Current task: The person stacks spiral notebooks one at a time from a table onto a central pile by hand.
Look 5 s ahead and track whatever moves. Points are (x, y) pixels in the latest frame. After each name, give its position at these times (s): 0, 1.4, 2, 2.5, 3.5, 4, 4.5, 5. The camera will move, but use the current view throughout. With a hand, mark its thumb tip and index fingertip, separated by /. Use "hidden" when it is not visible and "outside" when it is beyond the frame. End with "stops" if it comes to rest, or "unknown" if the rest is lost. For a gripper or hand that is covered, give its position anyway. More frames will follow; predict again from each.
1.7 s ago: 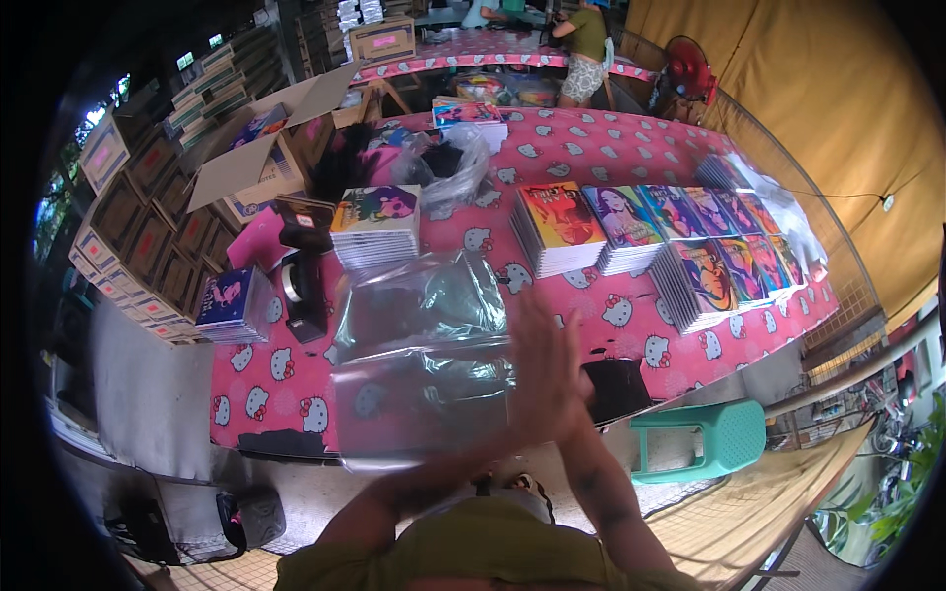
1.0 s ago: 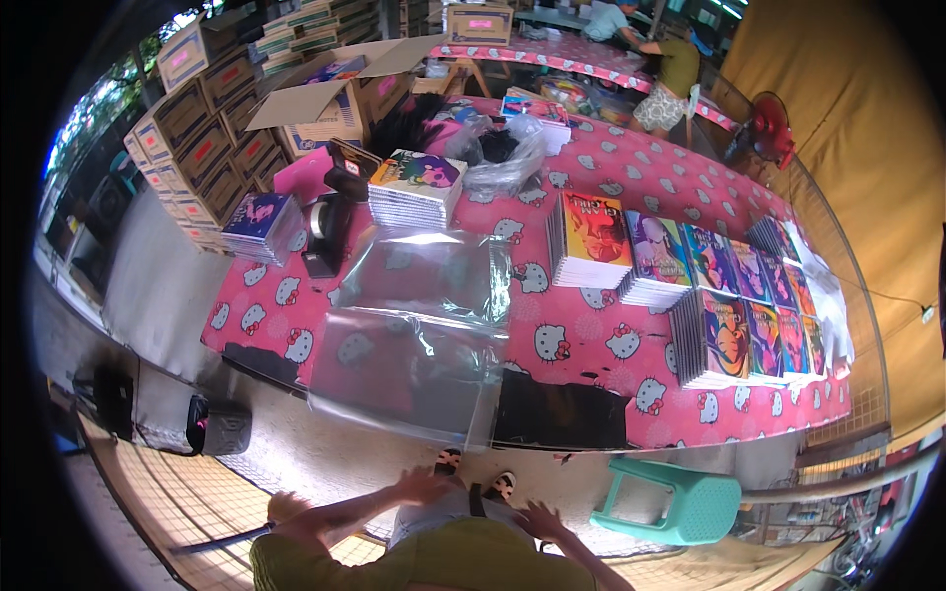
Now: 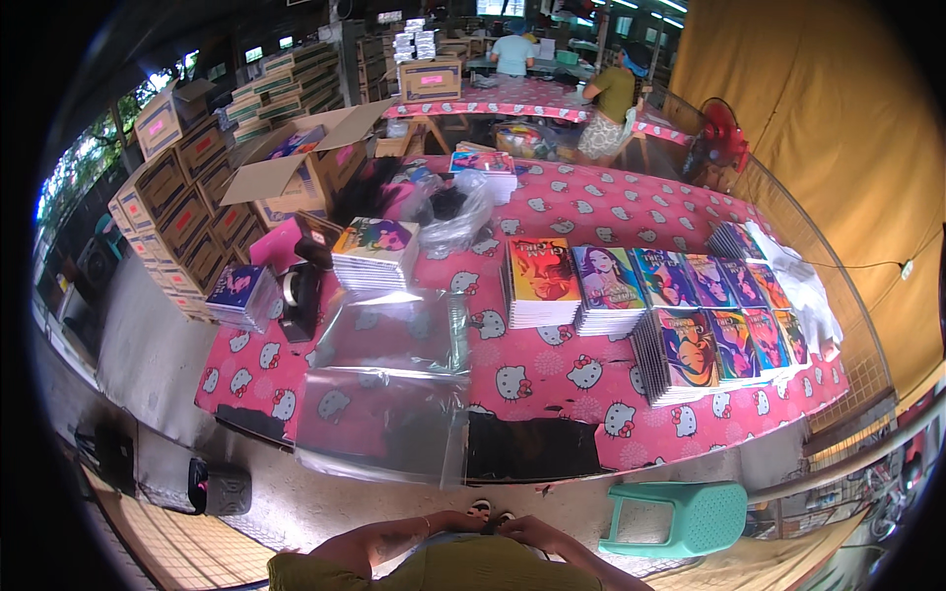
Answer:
yellow and green notebook: (792, 338) (792, 338) (792, 338) (792, 338) (698, 376) (606, 399) hidden hidden
pink and blue notebook: (767, 341) (767, 341) (767, 341) (767, 341) (638, 390) (570, 413) hidden hidden
purple and yellow notebook: (735, 344) (735, 344) (735, 344) (735, 344) (735, 344) (735, 344) (588, 406) (602, 414)
orange face notebook: (689, 349) (689, 349) (689, 349) (689, 349) (689, 349) (689, 349) (565, 413) (563, 408)
red and yellow notebook: (542, 270) (542, 270) (542, 270) (542, 270) (542, 270) (542, 270) (542, 270) (508, 271)
green and lilac notebook: (609, 278) (609, 278) (609, 278) (609, 278) (609, 278) (609, 278) (609, 278) (602, 346)
left hand: (495, 528)/(497, 529) (354, 550)/(369, 549) (475, 506)/(474, 506) (756, 410)/(770, 382) (656, 349)/(636, 324) (669, 368)/(651, 351) (573, 337)/(575, 328) (491, 292)/(492, 269)
right hand: (501, 536)/(494, 533) (535, 551)/(535, 551) (511, 531)/(510, 524) (771, 393)/(789, 370) (691, 430)/(692, 406) (739, 385)/(746, 354) (589, 440)/(588, 410) (622, 366)/(621, 350)

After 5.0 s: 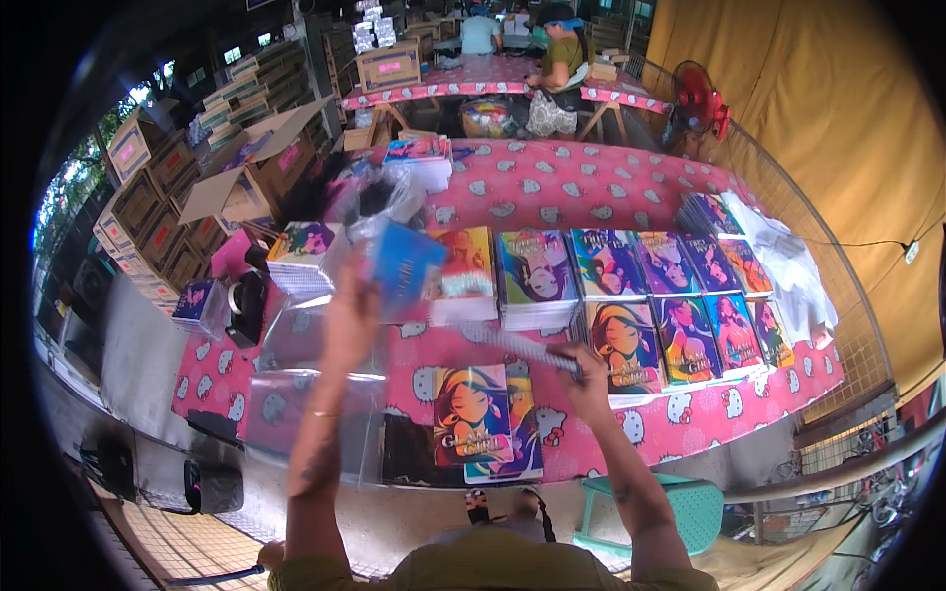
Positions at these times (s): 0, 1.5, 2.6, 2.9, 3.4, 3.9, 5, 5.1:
navy notebook: (712, 264) (712, 264) (655, 170) (502, 407) (475, 406) (507, 399) hidden hidden
orange and pink notebook: (746, 267) (746, 267) (734, 267) (522, 408) hidden hidden hidden hidden
left hand: (379, 296)/(379, 271) (527, 360)/(523, 338) (575, 137)/(555, 112) (531, 331)/(528, 307) (449, 408)/(434, 393) (689, 389)/(690, 342) (581, 423)/(578, 376) (613, 404)/(618, 362)
right hand: (543, 370)/(540, 353) (550, 416)/(557, 389) (756, 302)/(758, 276) (552, 421)/(558, 394) (492, 418)/(506, 393) (742, 345)/(757, 327) (662, 343)/(673, 322) (671, 344)/(682, 324)

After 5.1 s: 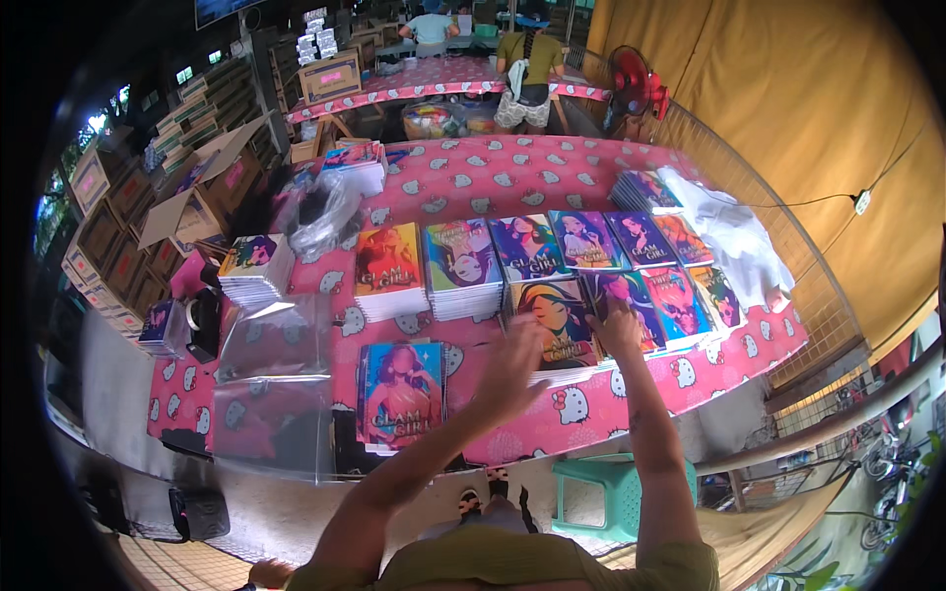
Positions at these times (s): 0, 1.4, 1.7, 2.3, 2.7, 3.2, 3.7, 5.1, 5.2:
red and yellow notebook: (387, 259) (384, 362) (404, 367) (404, 367) hidden hidden hidden hidden hidden
teal and purple notebook: (528, 247) (528, 247) (528, 247) (309, 223) (398, 402) (388, 392) (388, 392) hidden hidden
violet notebook: (587, 241) (587, 241) (587, 241) (434, 376) hidden hidden hidden hidden hidden
navy notebook: (640, 238) (640, 238) (640, 238) (640, 238) (640, 238) (640, 238) (613, 242) (356, 402) (356, 402)
orange and pink notebook: (684, 238) (684, 238) (684, 238) (684, 238) (684, 238) (684, 238) (688, 231) (609, 340) (609, 340)
pink and blue notebook: (676, 301) (676, 301) (676, 301) (676, 301) (676, 301) (676, 301) (676, 301) (676, 301) (702, 296)
left hand: (543, 381)/(540, 337) (369, 438)/(381, 414) (478, 312)/(462, 290) (294, 274)/(281, 228) (355, 384)/(354, 371) (364, 335)/(330, 306) (604, 251)/(583, 237) (667, 335)/(684, 310) (701, 334)/(718, 311)
right hand: (604, 318)/(613, 297) (472, 359)/(470, 339) (560, 253)/(576, 246) (474, 371)/(453, 353) (440, 369)/(446, 352) (508, 336)/(520, 304) (637, 244)/(643, 238) (717, 291)/(730, 277) (740, 321)/(751, 307)

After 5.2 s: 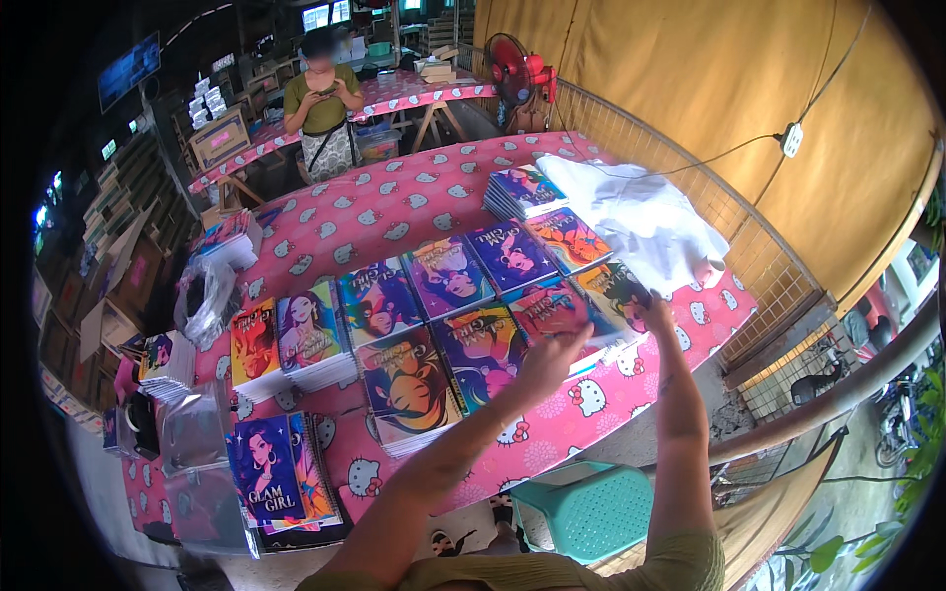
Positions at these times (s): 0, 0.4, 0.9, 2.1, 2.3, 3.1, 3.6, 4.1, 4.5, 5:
yellow and green notebook: (618, 295) (396, 373) (288, 468) hidden hidden hidden hidden hidden hidden hidden
pink and blue notebook: (559, 313) (229, 462) (261, 494) hidden hidden hidden hidden hidden hidden hidden
red and yellow notebook: (254, 341) (254, 341) (254, 341) (212, 370) (104, 370) (224, 494) (224, 494) hidden hidden hidden
green and lilac notebook: (310, 325) (310, 325) (310, 325) (262, 341) (262, 415) (276, 457) (287, 484) hidden hidden hidden
teal and purple notebook: (378, 300) (378, 300) (378, 300) (378, 300) (378, 300) (354, 304) (108, 426) (248, 485) stops
violet notebook: (448, 275) (448, 275) (448, 275) (448, 275) (448, 275) (433, 278) (320, 357) hidden hidden hidden
navy notebook: (511, 256) (511, 256) (511, 256) (511, 256) (511, 256) (511, 256) (511, 256) (511, 256) (511, 256) (430, 204)
orange and pink notebook: (568, 239) (568, 239) (568, 239) (568, 239) (568, 239) (568, 239) (568, 239) (568, 239) (568, 239) (553, 216)
left hand: (576, 353)/(589, 322) (117, 417)/(139, 377) (385, 448)/(364, 417) (199, 389)/(189, 386) (93, 368)/(87, 353) (353, 325)/(333, 322) unknown
right hand: (640, 308)/(651, 287) (460, 412)/(463, 357) (485, 403)/(471, 369) (296, 351)/(294, 341) (293, 401)/(291, 392) (435, 295)/(462, 258) (336, 408)/(339, 352) (425, 363)/(436, 338) (564, 245)/(582, 233) (579, 229)/(585, 201)

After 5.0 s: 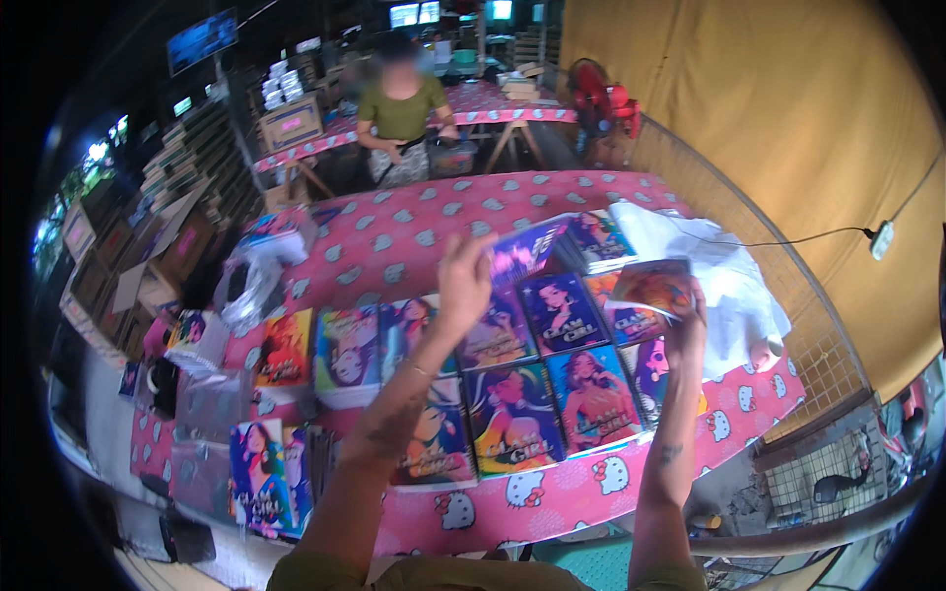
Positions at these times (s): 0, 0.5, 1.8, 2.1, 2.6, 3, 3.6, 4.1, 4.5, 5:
navy notebook: (525, 251) (221, 479) (242, 474) (242, 474) (242, 474) (242, 474) hidden hidden hidden hidden
orange and pink notebook: (653, 288) (306, 465) hidden hidden hidden hidden hidden hidden hidden hidden
yellow and green notebook: (658, 377) (658, 377) (663, 377) (669, 386) (294, 459) (215, 471) hidden hidden hidden hidden
pink and blue notebook: (594, 396) (594, 396) (594, 396) (607, 390) (134, 443) (225, 492) (225, 492) hidden hidden hidden
purple and yellow notebook: (513, 417) (513, 417) (513, 417) (513, 417) (513, 417) (513, 417) (327, 392) (296, 472) (283, 467) (320, 467)
orange face notebook: (436, 436) (436, 436) (436, 436) (436, 436) (436, 436) (436, 436) (143, 395) (244, 470) (158, 408) (252, 466)
left hand: (488, 256)/(492, 239) (243, 401)/(251, 377) (599, 453)/(615, 425) (584, 390)/(593, 374) (157, 500)/(143, 480) (318, 538)/(288, 492) (159, 476)/(152, 461) (220, 462)/(208, 424) (142, 412)/(137, 389) (229, 463)/(219, 436)
right hand: (676, 310)/(691, 278) (327, 486)/(336, 452) (633, 392)/(654, 371) (636, 395)/(651, 369) (351, 456)/(351, 429) (466, 423)/(474, 405) (357, 446)/(354, 428) (304, 438)/(296, 398) (298, 469)/(290, 426) (298, 462)/(289, 422)

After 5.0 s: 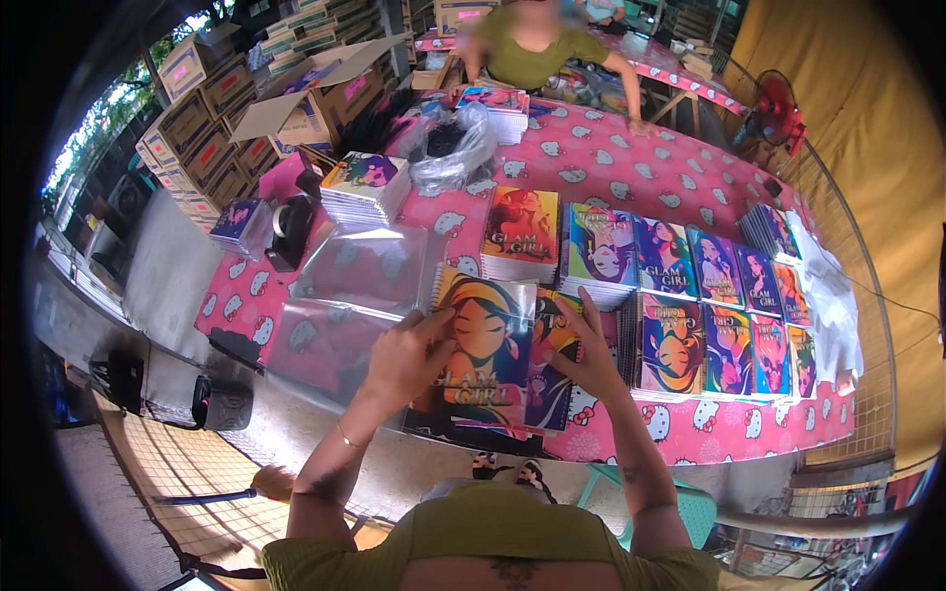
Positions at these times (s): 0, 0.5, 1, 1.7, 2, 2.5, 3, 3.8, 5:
orange face notebook: (480, 352) (482, 386) (482, 386) hidden hidden hidden hidden hidden hidden
red and yellow notebook: (522, 225) (512, 229) (459, 296) (572, 357) (572, 357) (572, 357) hidden hidden hidden
green and lilac notebook: (600, 244) (587, 244) (545, 358) hidden hidden hidden hidden hidden hidden
teal and purple notebook: (667, 257) (667, 257) (667, 257) (667, 257) (667, 257) (695, 126) (551, 355) (551, 355) hidden
violet notebook: (717, 269) (717, 269) (717, 269) (717, 269) (691, 257) (707, 230) hidden hidden hidden
navy notebook: (758, 281) (758, 281) (758, 281) (758, 281) (758, 281) (758, 281) (758, 281) (715, 259) (500, 335)
orange and pink notebook: (791, 293) (791, 293) (791, 293) (791, 293) (791, 293) (791, 293) (791, 293) (790, 271) (540, 356)
left hand: (453, 345)/(447, 309) (491, 244)/(473, 252) (437, 345)/(432, 301) (620, 222)/(585, 164) (635, 263)/(605, 243) (634, 143)/(613, 87) (472, 362)/(457, 320) (704, 255)/(696, 227) (758, 411)/(780, 380)
right hand: (548, 353)/(557, 306) (604, 277)/(603, 262) (539, 396)/(576, 339) (689, 283)/(704, 267) (672, 267)/(680, 254) (736, 250)/(740, 226) (682, 293)/(683, 271) (792, 280)/(791, 276) (783, 363)/(798, 354)

